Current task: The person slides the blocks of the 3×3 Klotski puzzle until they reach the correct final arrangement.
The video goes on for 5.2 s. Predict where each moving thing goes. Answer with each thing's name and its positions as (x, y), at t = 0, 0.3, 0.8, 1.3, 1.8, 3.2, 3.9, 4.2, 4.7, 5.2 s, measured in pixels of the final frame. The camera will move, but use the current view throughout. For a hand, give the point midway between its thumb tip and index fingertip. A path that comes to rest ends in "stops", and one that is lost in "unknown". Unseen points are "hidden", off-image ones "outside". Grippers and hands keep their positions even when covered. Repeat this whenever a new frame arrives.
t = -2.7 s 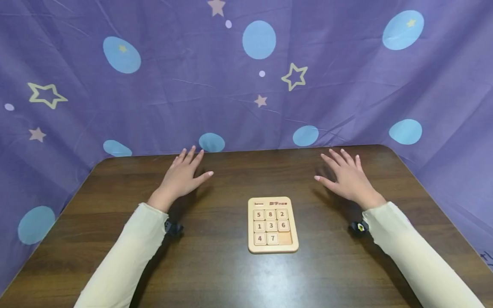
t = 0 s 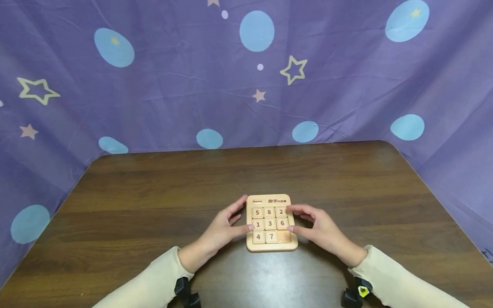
wooden number 6 tile: (283, 223) (283, 223) (283, 223) (283, 223) (282, 223) (282, 223) (282, 228) (282, 230) (282, 233) (283, 235)
left hand: (244, 212) (246, 218) (246, 222) stops
right hand: (282, 219) (282, 221) (280, 223) (280, 225) (279, 224) (281, 224) (281, 227) (279, 231) stops

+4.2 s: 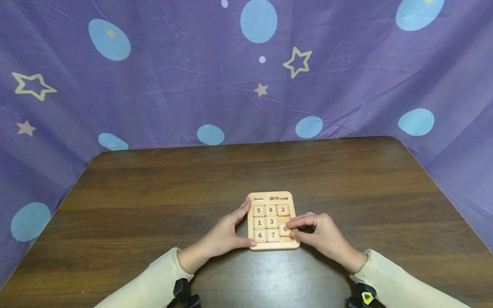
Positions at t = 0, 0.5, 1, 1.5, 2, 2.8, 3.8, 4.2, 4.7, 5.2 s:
right hand: (282, 230) (284, 229) (284, 231) (283, 230) (274, 224) (263, 223) stops

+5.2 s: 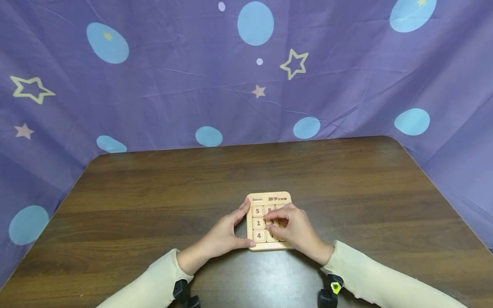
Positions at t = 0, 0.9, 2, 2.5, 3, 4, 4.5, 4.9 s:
wooden number 3 tile: (272, 222) (275, 224) (278, 224) (281, 224) stops
right hand: (261, 223) (264, 225) (266, 226) (270, 225) (273, 225) (271, 224) (271, 220) (272, 217)

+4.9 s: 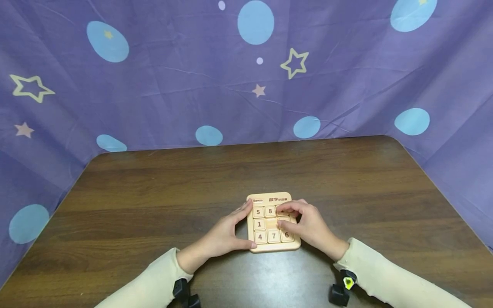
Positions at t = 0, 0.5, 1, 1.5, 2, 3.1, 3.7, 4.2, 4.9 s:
wooden number 8 tile: (270, 211) (270, 211) (270, 211) (270, 211) (271, 219) (272, 223) stops
right hand: (272, 217) (271, 214) (269, 212) (267, 212) (269, 218) (269, 221) (260, 214) (254, 212) (247, 212)

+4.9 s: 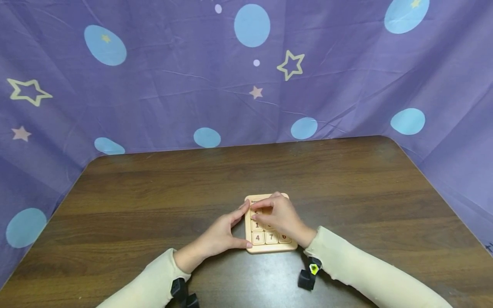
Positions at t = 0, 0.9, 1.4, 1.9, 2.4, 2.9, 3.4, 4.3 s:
wooden number 5 tile: (257, 213) (257, 213) (257, 213) (259, 213) (262, 213) (265, 212) stops
right hand: (246, 212) (245, 212) (246, 213) (249, 214) (250, 213) (255, 214) (259, 214) (255, 224)

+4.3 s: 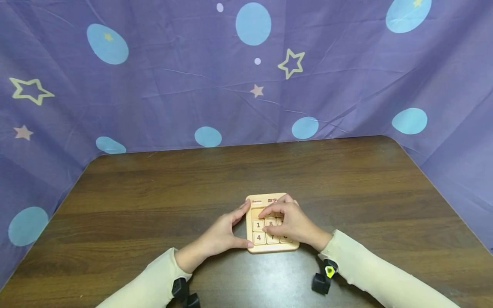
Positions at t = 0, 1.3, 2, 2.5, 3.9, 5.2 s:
wooden number 1 tile: (258, 225) (258, 215) stops
right hand: (255, 223) (255, 215) (256, 212) (258, 223) (259, 238) (258, 237)

